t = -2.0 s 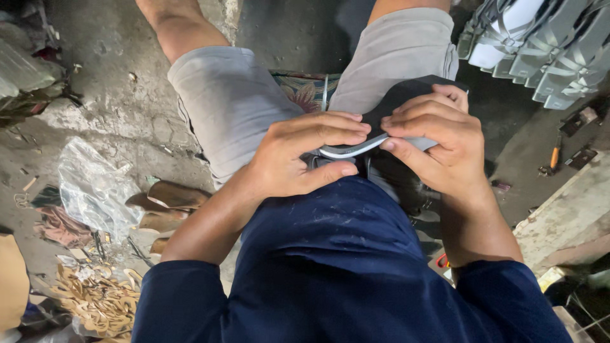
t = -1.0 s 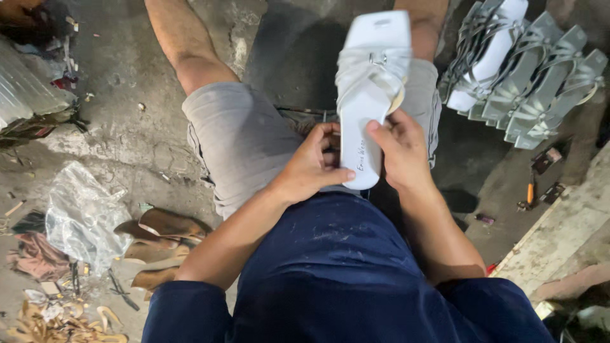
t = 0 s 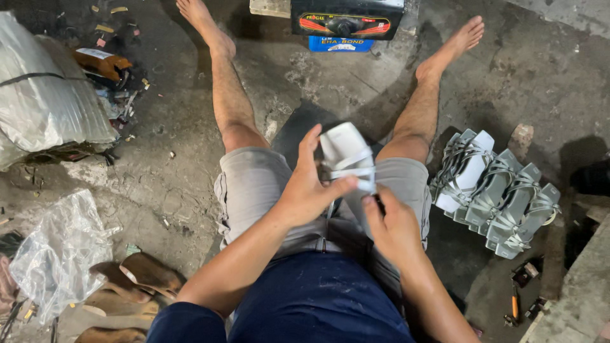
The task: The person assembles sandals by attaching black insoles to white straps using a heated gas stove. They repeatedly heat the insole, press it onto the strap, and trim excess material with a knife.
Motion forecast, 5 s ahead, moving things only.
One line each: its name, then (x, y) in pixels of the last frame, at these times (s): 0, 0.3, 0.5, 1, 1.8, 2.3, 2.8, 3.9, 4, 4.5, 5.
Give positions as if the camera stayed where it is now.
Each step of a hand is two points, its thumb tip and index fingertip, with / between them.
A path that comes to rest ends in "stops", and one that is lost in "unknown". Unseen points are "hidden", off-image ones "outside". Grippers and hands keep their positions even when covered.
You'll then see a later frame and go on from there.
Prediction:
white strappy sandal with black sole: (349, 164) (328, 207) (330, 217) (345, 216) (343, 221) (348, 218) (348, 225) (353, 224) (353, 224) (346, 218) (347, 219)
black-handled hammer: (378, 203) (381, 235) (377, 237) (406, 245) (392, 251) (399, 243) (402, 237) (412, 237) (412, 237) (408, 227) (397, 236)
left hand: (351, 183)/(317, 131) (336, 190)/(329, 132) (331, 201)/(329, 147) (337, 245)/(356, 167) (344, 248)/(352, 177) (347, 236)/(354, 187) (352, 230)/(360, 189) (349, 226)/(354, 170) (350, 226)/(354, 171) (339, 244)/(347, 153) (344, 249)/(344, 157)
right hand: (366, 202)/(368, 196) (372, 245)/(362, 217) (382, 253)/(369, 228) (385, 251)/(386, 240) (367, 259)/(366, 248) (367, 248)/(367, 236) (370, 239)/(370, 228) (376, 236)/(380, 224) (377, 237)/(380, 224) (373, 240)/(371, 226) (365, 251)/(363, 239)

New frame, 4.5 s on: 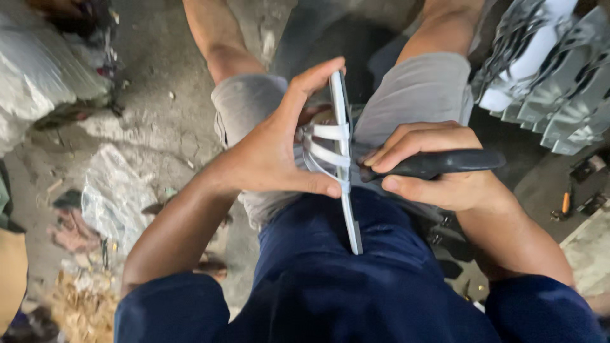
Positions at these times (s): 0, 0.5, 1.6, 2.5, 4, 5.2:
white strappy sandal with black sole: (341, 162) (345, 162) (359, 151) (361, 161) (338, 164) (345, 145)
black-handled hammer: (429, 164) (415, 174) (456, 159) (477, 167) (400, 182) (398, 171)
left hand: (337, 194)/(333, 67) (345, 197)/(330, 74) (361, 165)/(368, 102) (364, 161)/(376, 137) (346, 187)/(361, 151) (358, 165)/(351, 123)
right hand: (381, 184)/(378, 167) (373, 197)/(369, 183) (397, 175)/(396, 159) (410, 178)/(409, 159) (369, 188)/(369, 177) (365, 174)/(371, 147)

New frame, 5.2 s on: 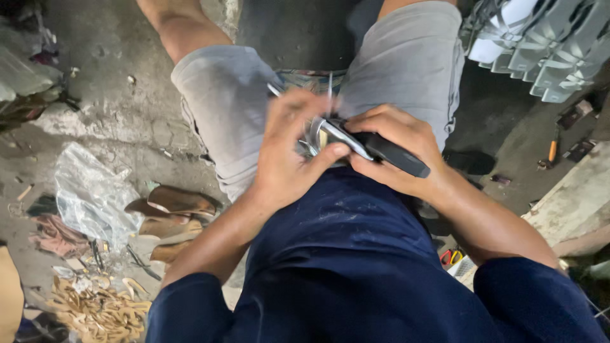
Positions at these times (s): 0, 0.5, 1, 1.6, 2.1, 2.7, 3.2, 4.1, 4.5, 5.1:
white strappy sandal with black sole: (324, 129) (313, 113) (312, 119) (322, 124) (328, 126) (332, 123) (338, 126) (344, 133) (295, 78) (548, 53)
black-handled hammer: (386, 152) (399, 169) (399, 168) (405, 178) (408, 176) (417, 183) (417, 167) (429, 152) (384, 140) (393, 105)
left hand: (342, 150)/(328, 105) (330, 183)/(300, 78) (335, 194)/(302, 77) (334, 194)/(326, 111) (340, 195)/(341, 120) (344, 196)/(347, 125) (339, 192)/(355, 121) (341, 175)/(350, 105) (305, 81)/(274, 14) (269, 47)/outside
right hand: (350, 158)/(354, 128) (363, 179)/(359, 165) (361, 184)/(358, 172) (365, 193)/(363, 179) (362, 191)/(361, 179) (370, 195)/(367, 182) (367, 186)/(366, 171) (384, 183)/(373, 166) (389, 172)/(374, 142) (501, 118)/(529, 112)

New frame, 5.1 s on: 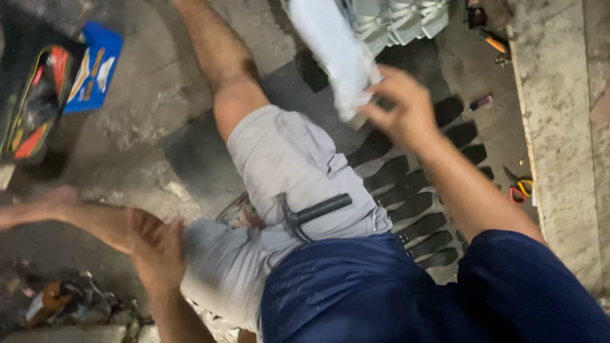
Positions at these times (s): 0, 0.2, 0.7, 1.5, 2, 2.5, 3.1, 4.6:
white strappy sandal with black sole: (335, 52) (428, 7) outside hidden hidden hidden hidden hidden
stack of black soles: (386, 176) (386, 176) (386, 176) (390, 142) (395, 155) (403, 168) (361, 120) hidden
left hand: (181, 221)/(129, 207) (166, 238)/(124, 241) (163, 229)/(124, 236) (153, 191)/(104, 195) (143, 188)/(96, 194) (135, 188)/(90, 194) (117, 199)/(70, 210) outside
right hand: (362, 107)/(372, 88) (417, 45)/(431, 30) (421, 22)/(431, 7) (371, 134)/(373, 157) (373, 155)/(394, 180) (381, 159)/(391, 189) (342, 124)/(342, 140) (85, 18)/(118, 37)

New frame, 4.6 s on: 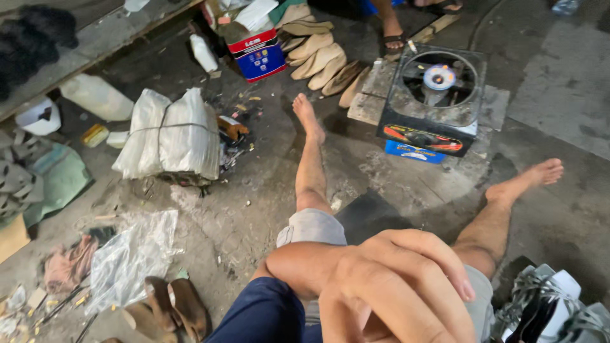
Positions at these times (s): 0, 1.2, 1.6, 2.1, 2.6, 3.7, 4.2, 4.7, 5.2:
stack of black soles: hidden outside outside (383, 323) (446, 118) hidden (440, 125) stops
single black sole: hidden hidden hidden hidden hidden (447, 104) (446, 81) (458, 88) (462, 121)
left hand: (397, 334)/(438, 322) (403, 325)/(397, 318) outside/(410, 321) (385, 288)/(377, 237) (409, 101)/(406, 78) (418, 91)/(412, 89) (435, 91)/(422, 89) (426, 115)/(411, 95) (421, 141)/(421, 120)
right hand: (506, 158)/(491, 171) outside outside outside/(423, 339) (481, 160)/(507, 125) (492, 116)/(482, 103) (461, 124)/(488, 98) (465, 119)/(490, 99) (488, 147)/(499, 118)

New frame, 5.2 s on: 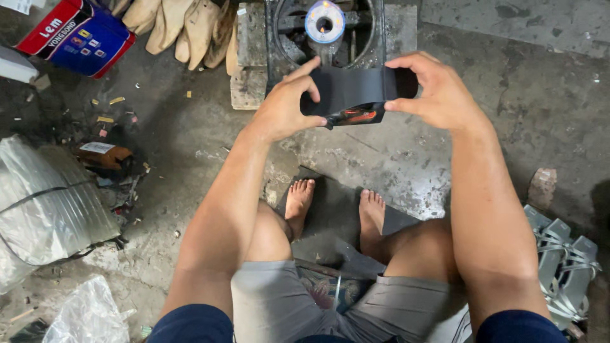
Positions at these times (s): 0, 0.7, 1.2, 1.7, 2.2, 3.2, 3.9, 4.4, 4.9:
single black sole: (355, 88) (302, 33) (317, 26) (356, 231) (425, 316) (425, 327) stops
white sandal upper with tan underside: hidden hidden hidden hidden outside (409, 247) (407, 171) (384, 39) hidden
left hand: (320, 124)/(310, 100) (281, 69)/(268, 58) (285, 63)/(271, 45) (347, 236)/(350, 229) (400, 266)/(406, 247) (339, 273)/(335, 246) (426, 260)/(401, 156) (448, 245)/(425, 198) (442, 239)/(419, 190)
right hand: (391, 110)/(392, 68) (389, 98)/(407, 50) (566, 115)/outside outside outside (414, 339)/(407, 314) (446, 247)/(450, 218) (403, 39)/(418, 26) unknown

